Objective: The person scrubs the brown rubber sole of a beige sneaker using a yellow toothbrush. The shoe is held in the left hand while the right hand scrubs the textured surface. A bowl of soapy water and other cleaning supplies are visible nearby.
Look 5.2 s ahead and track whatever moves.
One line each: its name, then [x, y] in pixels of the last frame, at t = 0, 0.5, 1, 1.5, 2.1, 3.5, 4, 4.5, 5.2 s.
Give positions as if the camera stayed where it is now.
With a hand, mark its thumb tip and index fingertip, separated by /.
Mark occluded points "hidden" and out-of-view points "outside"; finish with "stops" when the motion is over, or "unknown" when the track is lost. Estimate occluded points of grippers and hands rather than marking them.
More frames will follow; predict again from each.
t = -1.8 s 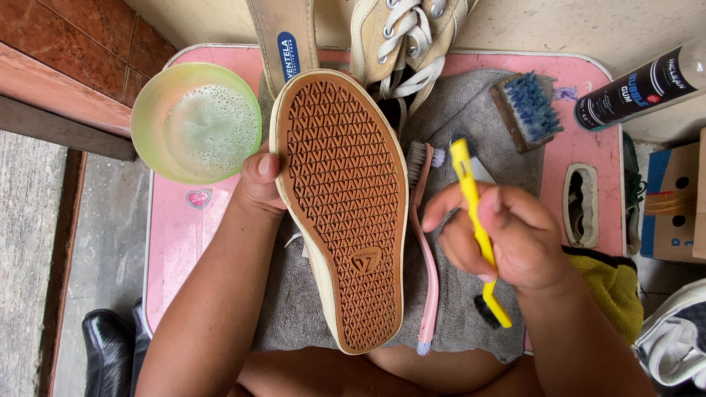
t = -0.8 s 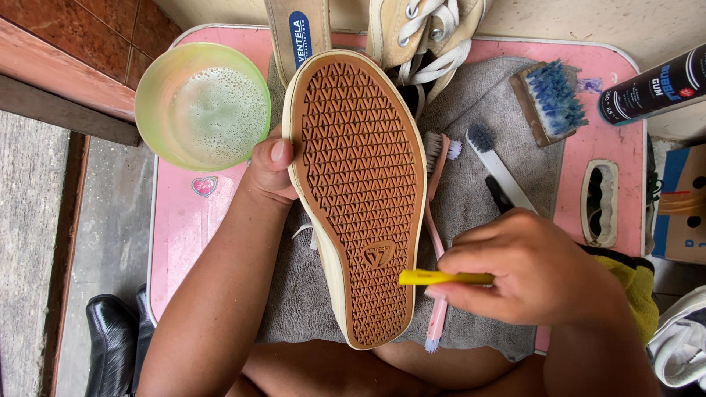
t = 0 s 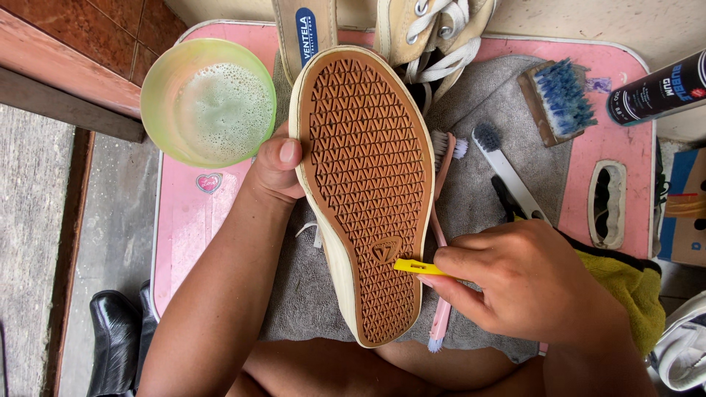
yellow toothbrush: [469, 272] [477, 261] [472, 282] [477, 259] [492, 248] [486, 257] [483, 269] [481, 262] [553, 214]
left hand: [298, 151]/[358, 107] [307, 144]/[363, 108] [302, 143]/[359, 104] [302, 146]/[360, 106] [306, 147]/[365, 104] [300, 164]/[373, 104] [298, 166]/[369, 104] [302, 162]/[361, 99] [295, 158]/[354, 94]
right hand: [424, 276]/[443, 276] [432, 260]/[472, 268] [427, 285]/[456, 285] [427, 271]/[448, 261] [437, 257]/[453, 249] [443, 273]/[455, 258] [432, 277]/[460, 275] [430, 264]/[453, 263] [581, 208]/[559, 213]

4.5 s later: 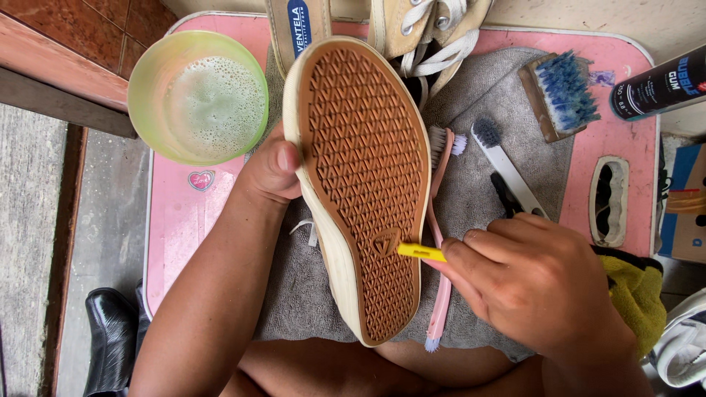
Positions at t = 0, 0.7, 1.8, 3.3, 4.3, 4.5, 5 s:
beige sneaker with brown rubber sole: [362, 184] [358, 191] [359, 194] stops
yellow toothbrush: [480, 262] [555, 214] [527, 238] [580, 246] [531, 231] [541, 213] [528, 230]
right hand: [427, 264]/[451, 263] [585, 209]/[562, 213] [514, 257]/[523, 236] [574, 235]/[589, 244] [509, 223]/[524, 222] [513, 207]/[530, 201] [506, 219]/[522, 211]

